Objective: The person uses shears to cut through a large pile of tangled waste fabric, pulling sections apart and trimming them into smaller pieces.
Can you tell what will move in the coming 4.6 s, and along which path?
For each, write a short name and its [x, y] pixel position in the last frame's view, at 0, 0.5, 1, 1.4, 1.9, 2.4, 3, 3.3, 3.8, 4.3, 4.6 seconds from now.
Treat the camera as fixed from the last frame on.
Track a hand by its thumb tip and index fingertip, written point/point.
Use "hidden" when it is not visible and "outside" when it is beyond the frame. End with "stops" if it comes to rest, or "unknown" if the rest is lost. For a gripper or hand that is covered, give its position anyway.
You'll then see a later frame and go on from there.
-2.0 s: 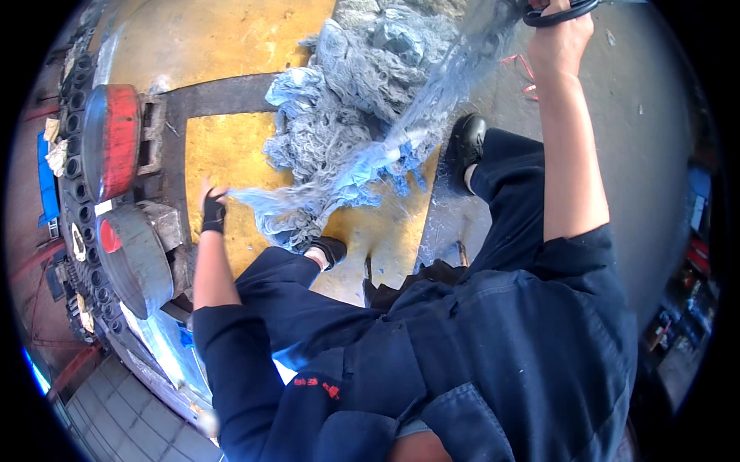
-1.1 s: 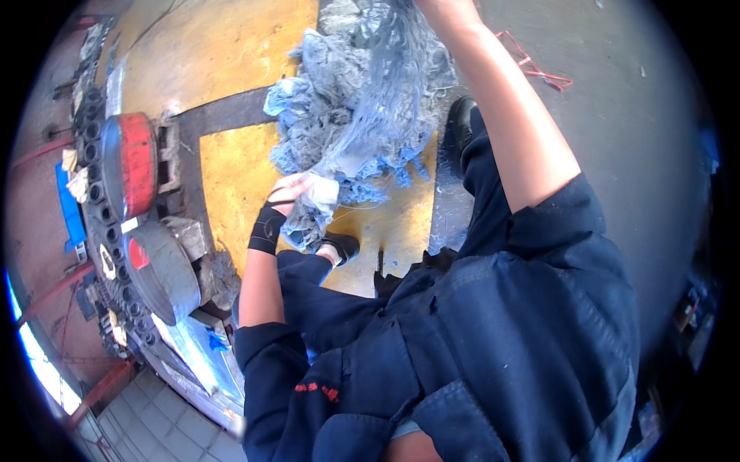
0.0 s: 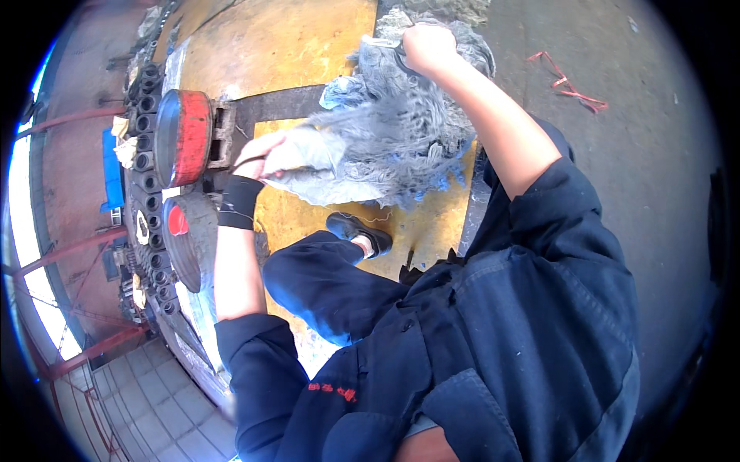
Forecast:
black-handled shears: [404, 55] [353, 152] [349, 188] [344, 175] [341, 170] [345, 172] [346, 171] [344, 168] [344, 166] [343, 159] [343, 159]
tangled blue-grey fabric pile: [399, 121] [401, 104] [397, 103] [394, 99] [396, 99] [397, 101] [395, 103] [395, 101] [394, 100] [393, 99] [395, 90]
left hand: [280, 133]/[288, 143] [308, 169]/[314, 155] [303, 156]/[307, 144] [309, 153]/[309, 140] [312, 156]/[311, 141] [311, 157]/[310, 143] [320, 161]/[318, 147] [320, 160]/[317, 144] [323, 161]/[318, 145] [325, 161]/[321, 143] [326, 156]/[318, 121]
right hand: [405, 51]/[416, 48] [331, 151]/[370, 182] [338, 173]/[355, 222] [332, 163]/[343, 205] [329, 159]/[354, 192] [331, 160]/[359, 195] [332, 160]/[360, 191] [331, 156]/[359, 189] [331, 154]/[356, 189] [328, 147]/[357, 181] [330, 148]/[358, 179]

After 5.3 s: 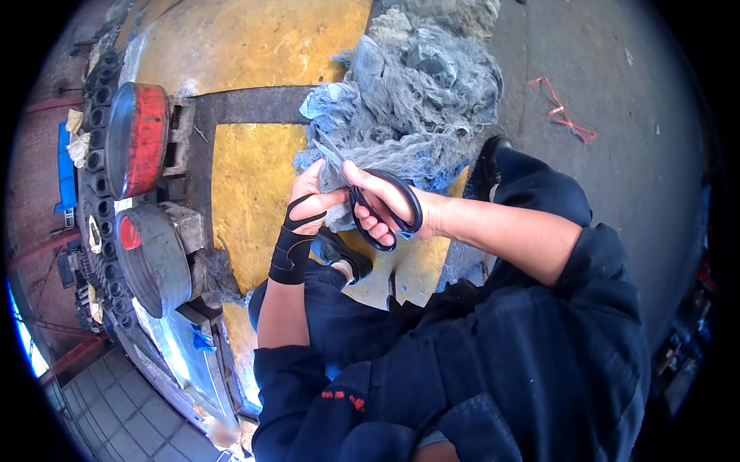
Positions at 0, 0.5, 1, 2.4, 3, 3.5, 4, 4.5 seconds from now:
black-handled shears: [361, 191] [338, 160] [401, 70] [408, 55] [405, 79] [479, 49] [440, 67] [457, 73]
tangled blue-grey fabric pile: [405, 104] [404, 113] [395, 148] [377, 163] [402, 135] [389, 131] stops
long grey fabric piece: hidden hidden [293, 221] [277, 340] hidden hidden [284, 346] [284, 346]
small pale blue fabric piece: hidden hidden hidden hidden [372, 107] [344, 140] [192, 294] hidden
left hand: [351, 192]/[348, 172] [330, 192]/[324, 167] [221, 195]/[218, 186] [199, 359]/[203, 363] [456, 170]/[407, 106] [305, 141]/[308, 140] [172, 310]/[166, 299] [234, 375]/[236, 371]
right hand: [350, 161]/[373, 212] [349, 202]/[362, 169] [405, 78]/[413, 71] [400, 89]/[410, 81] [379, 106]/[379, 99] [465, 6]/[467, 22] [409, 77]/[409, 80] [442, 30]/[432, 57]

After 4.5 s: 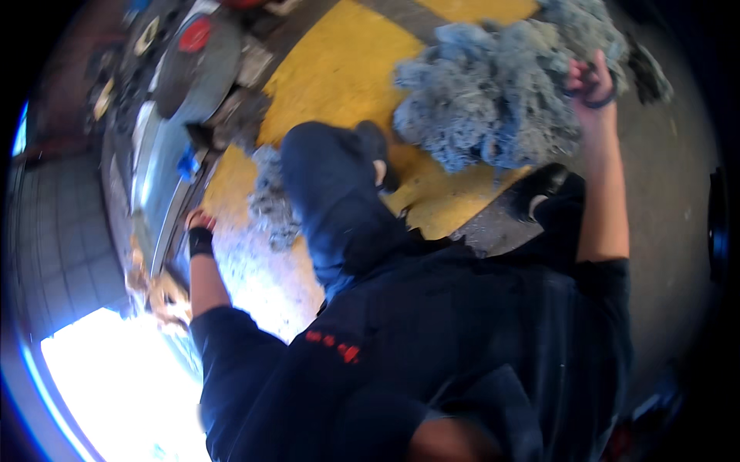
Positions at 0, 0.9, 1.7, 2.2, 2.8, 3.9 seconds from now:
black-handled shears: [590, 83] [598, 97] [578, 71] [538, 50] [573, 60] [551, 52]
tangled blue-grey fabric pile: [488, 98] [494, 100] [498, 100] [520, 98] [479, 103] [528, 97]
left hand: [198, 206]/[202, 205] [469, 47]/[479, 30] [434, 58]/[430, 46] [465, 6]/outside [391, 75]/[381, 78] outside
right hand: [599, 52]/[580, 62] [596, 75]/[589, 78] [562, 57]/[555, 64] [531, 58]/[533, 69] [558, 51]/[553, 58] [539, 54]/[545, 70]

